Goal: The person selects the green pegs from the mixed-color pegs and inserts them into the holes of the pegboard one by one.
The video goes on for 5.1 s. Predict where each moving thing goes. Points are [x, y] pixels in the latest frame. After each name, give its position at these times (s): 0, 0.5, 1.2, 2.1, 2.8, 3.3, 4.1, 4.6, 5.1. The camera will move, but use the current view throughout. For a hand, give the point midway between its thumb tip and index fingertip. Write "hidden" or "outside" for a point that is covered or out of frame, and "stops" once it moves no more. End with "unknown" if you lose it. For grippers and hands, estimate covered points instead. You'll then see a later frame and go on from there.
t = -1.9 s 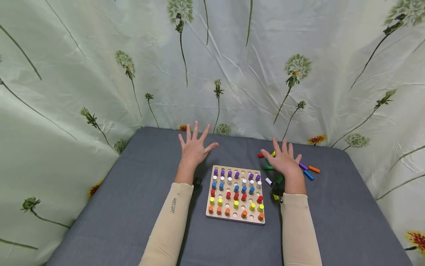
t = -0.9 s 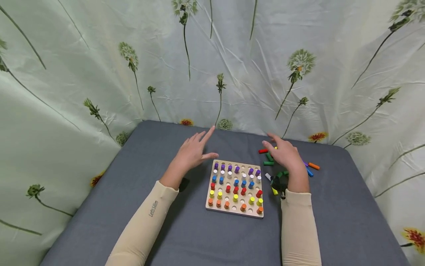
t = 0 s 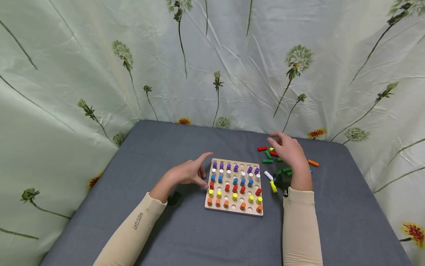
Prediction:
green peg: [268, 161] [268, 161] [268, 161] hidden [258, 154] [251, 150] [220, 156] [216, 158] [215, 159]
right hand: [268, 137] [268, 142] [265, 159] [262, 164] [257, 156] [250, 153] [218, 159] [213, 159] [212, 160]

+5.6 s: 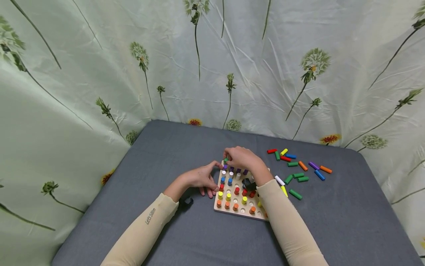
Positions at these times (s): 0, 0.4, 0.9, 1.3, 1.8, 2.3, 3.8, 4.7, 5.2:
green peg: [278, 155] [278, 155] [278, 155] [278, 155] [277, 153] [271, 154] [261, 148] [239, 154] [234, 159]
right hand: [223, 162] [239, 154] [267, 151] [278, 153] [277, 156] [271, 156] [259, 151] [238, 156] [233, 160]

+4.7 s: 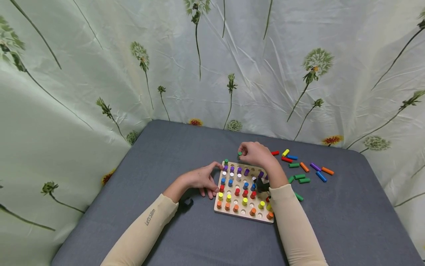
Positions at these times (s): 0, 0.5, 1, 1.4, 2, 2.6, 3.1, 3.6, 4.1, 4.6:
green peg: [240, 154] [234, 160] stops
right hand: [238, 157] [234, 161] [232, 163] [232, 165] [239, 158] [268, 151] [278, 154] [288, 160] [293, 166] [291, 167]

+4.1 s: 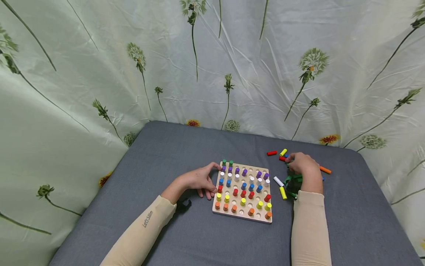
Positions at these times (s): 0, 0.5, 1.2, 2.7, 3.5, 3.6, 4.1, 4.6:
green peg: hidden [288, 161] [279, 154] [248, 154] [239, 162] stops
right hand: [290, 166] [288, 167] [278, 157] [246, 156] [237, 164] stops

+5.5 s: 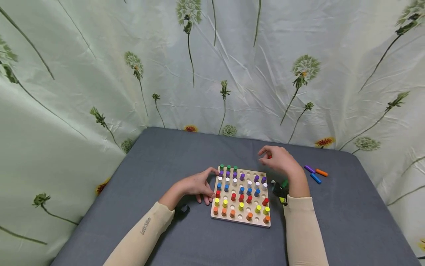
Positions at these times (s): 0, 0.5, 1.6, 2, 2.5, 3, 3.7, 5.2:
green peg: [294, 179] [294, 179] [294, 179] [292, 177] [289, 172] [283, 165] [274, 155] [244, 167]
right hand: [259, 159] [276, 159] [300, 179] [301, 179] [297, 173] [291, 171] [273, 158] [243, 168]

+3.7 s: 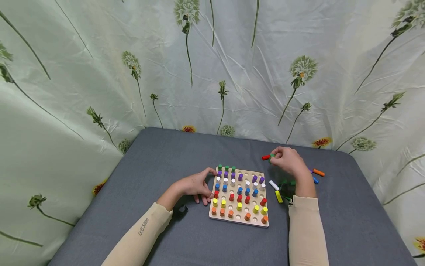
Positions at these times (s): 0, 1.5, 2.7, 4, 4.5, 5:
green peg: [272, 155] [242, 167] [241, 169] stops
right hand: [271, 159] [242, 168] [240, 171] [273, 170] [285, 178] [288, 184]

